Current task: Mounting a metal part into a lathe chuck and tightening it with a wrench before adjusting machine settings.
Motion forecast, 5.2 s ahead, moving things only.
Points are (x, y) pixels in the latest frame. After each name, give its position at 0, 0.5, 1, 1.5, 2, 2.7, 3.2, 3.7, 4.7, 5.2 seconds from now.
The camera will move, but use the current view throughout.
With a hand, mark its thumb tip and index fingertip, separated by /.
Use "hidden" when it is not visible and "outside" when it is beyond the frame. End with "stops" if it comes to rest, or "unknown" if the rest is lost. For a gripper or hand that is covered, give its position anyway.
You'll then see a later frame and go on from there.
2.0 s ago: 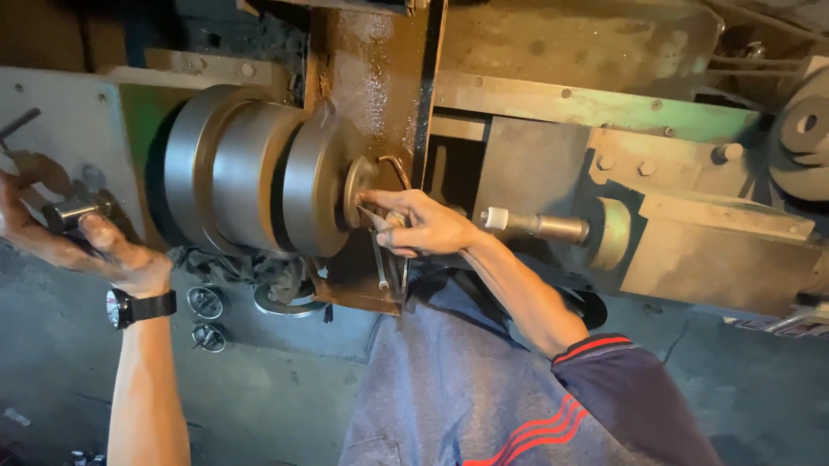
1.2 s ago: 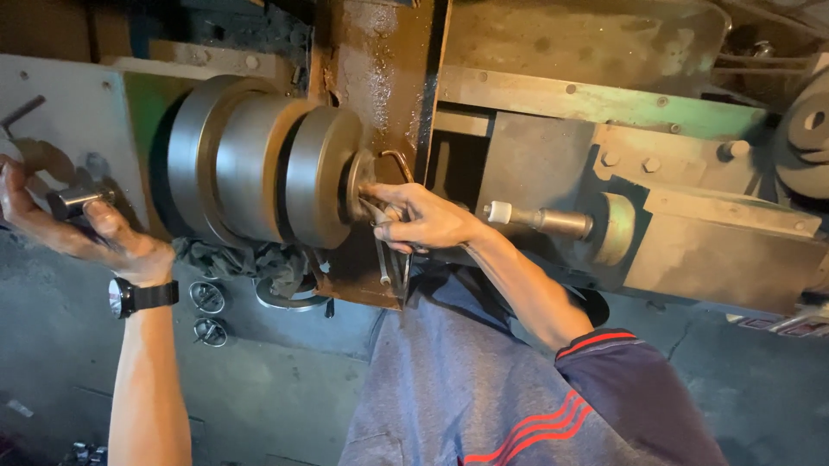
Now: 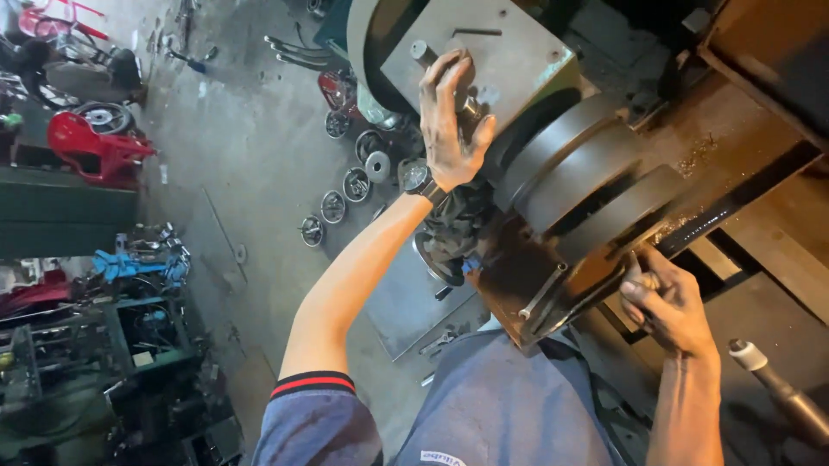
strip of sandpaper: (633, 265) (639, 262) (643, 265) (639, 267) (660, 255) (642, 247) (635, 244) (645, 263) stops
left hand: (491, 118)/(469, 64) (495, 115)/(476, 61) (491, 119)/(478, 59) (496, 118)/(485, 60) (478, 120)/(472, 62) (485, 119)/(476, 66) (488, 121)/(483, 65) (493, 124)/(488, 66) (506, 120)/(498, 61) (510, 117)/(505, 63)
right hand: (625, 284)/(616, 258) (625, 288)/(622, 245) (632, 284)/(629, 236) (631, 285)/(631, 232) (687, 309)/(662, 277) (661, 284)/(657, 266) (631, 266)/(637, 244) (647, 278)/(653, 287) (642, 269)/(622, 252) (642, 273)/(654, 287)

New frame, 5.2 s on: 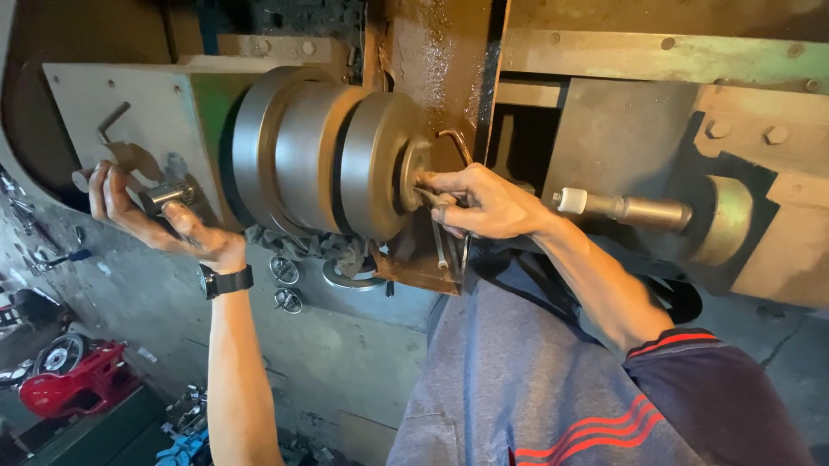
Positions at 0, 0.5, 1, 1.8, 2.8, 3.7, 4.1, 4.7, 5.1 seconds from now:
olive cloth rag: (306, 246) (306, 246) (306, 246) (306, 246) (306, 246) (306, 246) (286, 259) (248, 285) (196, 465)
strip of sandpaper: (429, 195) (428, 197) (428, 198) (424, 199) (423, 199) (795, 411) outside hidden hidden
left hand: (168, 213)/(116, 169) (168, 212)/(116, 173) (164, 214)/(115, 171) (154, 211)/(107, 172) (150, 216)/(97, 173) unknown
right hand: (435, 210)/(452, 216) (435, 209)/(441, 215) (430, 216)/(403, 200) (428, 220)/(397, 191) (425, 225)/(395, 186) (792, 422)/(810, 420) outside (822, 296)/outside (409, 408)/(401, 396)

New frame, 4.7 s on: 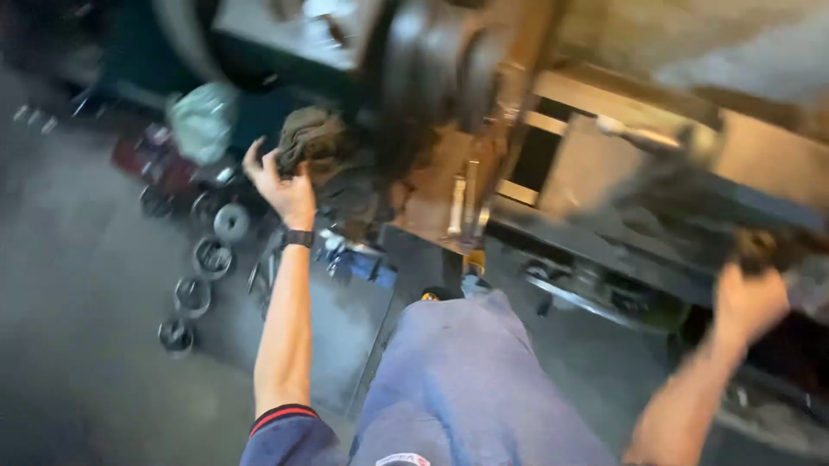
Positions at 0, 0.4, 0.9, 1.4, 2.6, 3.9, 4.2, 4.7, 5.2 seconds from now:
olive cloth rag: (311, 142) (215, 255) (273, 296) (291, 332) (555, 103) (549, 147) (574, 170) (570, 202) (576, 189)
left hand: (295, 159)/(281, 150) (226, 281)/(175, 281) (213, 337)/(215, 329) (229, 369)/(244, 349) (528, 0)/outside (542, 199)/(514, 152) (564, 250)/(534, 155) (539, 197)/(539, 168) (542, 183)/(536, 151)
right hand: (733, 256)/(745, 262) (446, 277)/(442, 262) (396, 315)/(397, 282) (399, 308)/(385, 306) (542, 117)/(583, 60) (560, 106)/(547, 85) (578, 167)/(581, 145) (611, 226)/(612, 218) (590, 207)/(610, 211)

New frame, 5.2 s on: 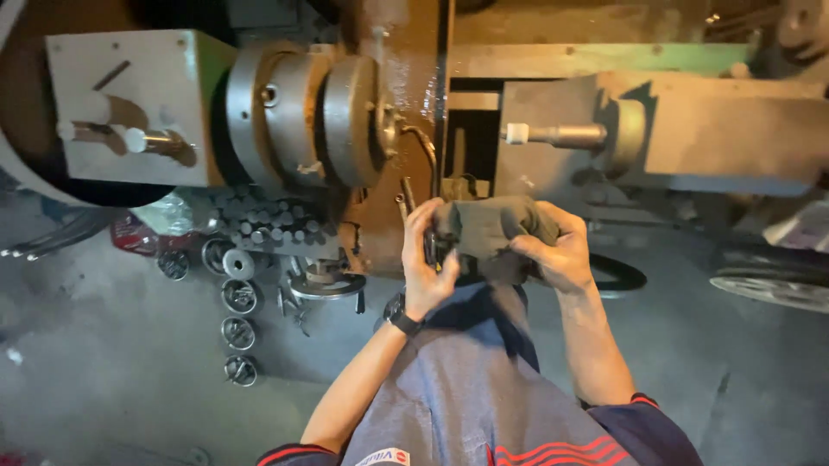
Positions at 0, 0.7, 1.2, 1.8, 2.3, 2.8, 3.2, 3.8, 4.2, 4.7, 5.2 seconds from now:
olive cloth rag: (492, 236) (465, 199) (411, 131) (425, 165) (427, 157) (444, 169) (420, 135) (449, 182) (380, 280) (237, 364) (217, 343)
shiny steel pin: (148, 141) (148, 141) (148, 141) (148, 141) (148, 141) (148, 141) (148, 141) (148, 141) (148, 141) (155, 136) (191, 298)
left hand: (451, 244)/(435, 211) (426, 194)/(418, 171) (292, 35)/(267, 39) (312, 215)/(285, 212) (267, 32)/(252, 10) (272, 42)/(264, 50) (251, 125)/(226, 107) (399, 251)/(384, 228) (415, 300)/(372, 259) (287, 305)/(247, 282) (253, 335)/(227, 321)
right hand: (514, 248)/(539, 244) (491, 205)/(482, 196) (415, 159)/(417, 88) (408, 147)/(399, 112) (428, 135)/(418, 117) (414, 138)/(393, 131) (414, 154)/(390, 126) (435, 147)/(417, 128) (399, 300)/(395, 263) (122, 183)/(110, 135) (129, 320)/(155, 324)

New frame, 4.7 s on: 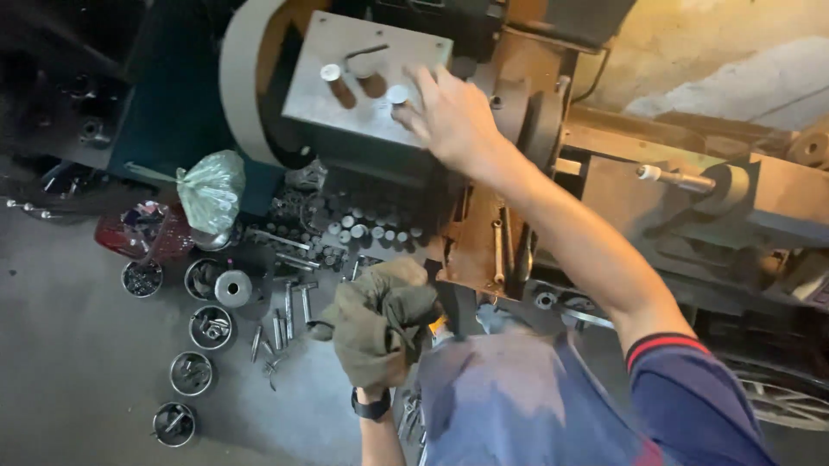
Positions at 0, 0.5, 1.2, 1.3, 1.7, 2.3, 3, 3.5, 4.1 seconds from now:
olive cloth rag: (380, 321) (356, 300) (381, 263) (362, 227) (387, 196) stops
shiny steel pin: (400, 98) (382, 236) (496, 267) (538, 258) (575, 308) (595, 250) (598, 203) (561, 152) (563, 148)
small steel gear: (396, 111) (396, 111) (396, 111) (396, 111) (396, 111) (519, 190) (585, 203) (549, 149) (552, 147)
left hand: (447, 270)/(413, 242) (403, 294)/(375, 278) (382, 280)/(362, 258) (364, 227)/(333, 209) (396, 217)/(375, 176) (543, 195)/(538, 169) (604, 180)/(611, 161) (500, 91)/(489, 65) (494, 94)/(486, 68)
right hand: (397, 116)/(412, 78) (375, 225)/(385, 238) (499, 274)/(503, 258) (546, 260)/(549, 251) (584, 304)/(579, 306) (589, 258)/(592, 237) (611, 198)/(610, 183) (574, 144)/(581, 131) (575, 141)/(578, 128)

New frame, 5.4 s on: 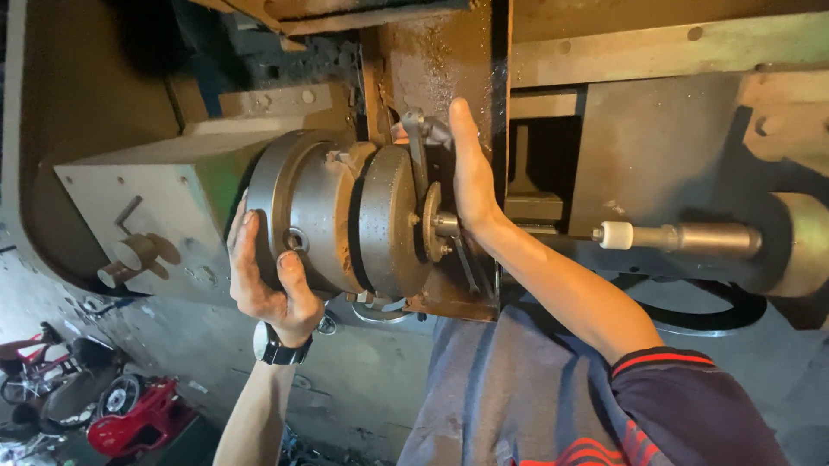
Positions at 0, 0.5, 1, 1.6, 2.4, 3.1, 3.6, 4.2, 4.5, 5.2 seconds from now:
shiny steel pin: (446, 224) (449, 224) (449, 221) (449, 221) (449, 221) hidden hidden hidden hidden (436, 238)
long steel wrench: (488, 273) (488, 273) (488, 273) (488, 273) (457, 344) (401, 342) (391, 338) (465, 367) (483, 286) (482, 358)
round steel lathe chuck: (339, 216) (342, 216) (343, 216) (350, 245) (350, 239) (334, 181) (338, 177) (336, 173) (339, 171) (316, 259)
left hand: (283, 252)/(248, 219) (286, 254)/(255, 219) (276, 265)/(246, 232) (278, 274)/(237, 262) (275, 245)/(248, 216) (452, 242)/(462, 201) (460, 227)/(458, 207) (485, 210)/(460, 203) (483, 199)/(470, 186) (449, 246)/(428, 226)
right hand: (457, 101)/(439, 101) (464, 114)/(430, 112) (480, 136)/(438, 133) (475, 327)/(495, 313) (466, 365)/(455, 357) (404, 351)/(393, 329) (392, 339)/(382, 325) (470, 363)/(458, 356) (482, 316)/(495, 290) (452, 278)/(444, 250)

